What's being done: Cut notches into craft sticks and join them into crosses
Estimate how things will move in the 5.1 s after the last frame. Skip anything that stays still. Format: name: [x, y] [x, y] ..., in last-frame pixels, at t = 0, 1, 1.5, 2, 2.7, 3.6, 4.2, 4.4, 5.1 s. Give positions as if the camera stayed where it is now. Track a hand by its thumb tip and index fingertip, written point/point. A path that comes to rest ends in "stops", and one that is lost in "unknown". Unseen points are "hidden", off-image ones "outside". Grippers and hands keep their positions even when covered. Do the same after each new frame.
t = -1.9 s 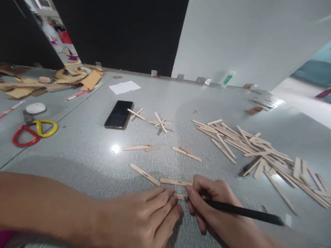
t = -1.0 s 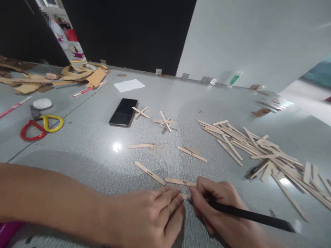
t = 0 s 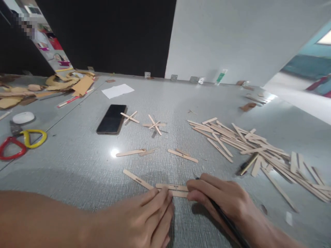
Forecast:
black pen: [223, 216] [219, 216] [216, 215] [215, 217] [213, 223] [212, 219] stops
craft stick with dark notch marking: [172, 187] [176, 189] [175, 190] [175, 197] [175, 197] [175, 199] stops
plain wooden craft stick: [176, 194] [177, 194] [177, 195] [177, 202] [176, 204] [177, 206] stops
left hand: [171, 231]/[176, 207] [163, 195]/[173, 195] [163, 194]/[173, 197] [165, 204]/[169, 208] [167, 207]/[173, 204] [166, 205]/[172, 208] [164, 199]/[173, 206] stops
right hand: [192, 191]/[185, 193] [192, 193]/[186, 201] [188, 197]/[182, 198] [191, 204]/[184, 207] [193, 209]/[186, 217] [189, 206]/[183, 204] [190, 208]/[182, 206] [189, 207]/[185, 209] [189, 207]/[183, 206]

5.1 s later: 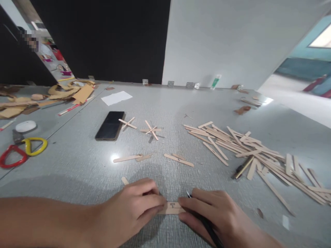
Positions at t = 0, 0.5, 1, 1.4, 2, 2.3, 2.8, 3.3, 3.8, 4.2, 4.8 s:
left hand: [160, 205]/[169, 210] [162, 209]/[169, 212] [161, 205]/[168, 211] [162, 205]/[168, 210] [163, 204]/[168, 211] [158, 193]/[167, 198] [146, 202]/[159, 206] [148, 203]/[157, 209] [148, 203]/[156, 208] [153, 205]/[160, 206] [161, 229]/[160, 217]

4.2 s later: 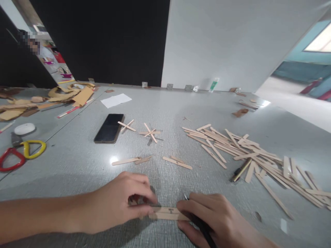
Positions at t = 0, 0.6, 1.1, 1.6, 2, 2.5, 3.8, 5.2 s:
black pen: [203, 227] [203, 228] [202, 228] [203, 228] [203, 229] [203, 227] [224, 229] [214, 221]
left hand: [151, 208]/[158, 210] [159, 233]/[158, 221] [161, 224]/[163, 211] [161, 219]/[165, 219] [160, 220]/[169, 216] [162, 235]/[168, 227] [152, 231]/[163, 226] [153, 236]/[169, 225]
right hand: [185, 217]/[177, 217] [185, 218]/[178, 219] [183, 216]/[177, 216] [183, 216]/[177, 218] [182, 215]/[177, 219] [182, 215]/[176, 218] [171, 219]/[184, 223] [171, 203]/[191, 224]

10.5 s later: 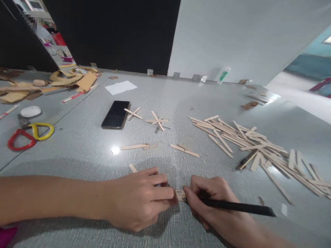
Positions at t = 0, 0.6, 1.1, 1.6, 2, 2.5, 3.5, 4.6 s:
right hand: [180, 190]/[201, 210] [180, 189]/[203, 209] [181, 185]/[205, 207] [182, 188]/[207, 204] [181, 185]/[203, 206] [181, 186]/[203, 205] [184, 185]/[204, 208] [183, 185]/[208, 202]

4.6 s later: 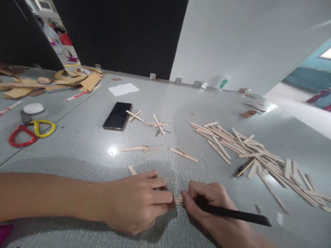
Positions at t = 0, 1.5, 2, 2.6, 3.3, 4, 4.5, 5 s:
left hand: [160, 216]/[171, 208] [161, 215]/[170, 209] [160, 214]/[172, 208] [160, 215]/[172, 209] [161, 214]/[169, 208] [161, 212]/[164, 209] [162, 212]/[167, 208] [163, 213]/[170, 208]
right hand: [181, 189]/[205, 207] [180, 189]/[201, 211] [181, 189]/[202, 212] [182, 187]/[206, 205] [180, 187]/[199, 211] [178, 187]/[198, 207] [179, 189]/[202, 207] [180, 187]/[198, 210]

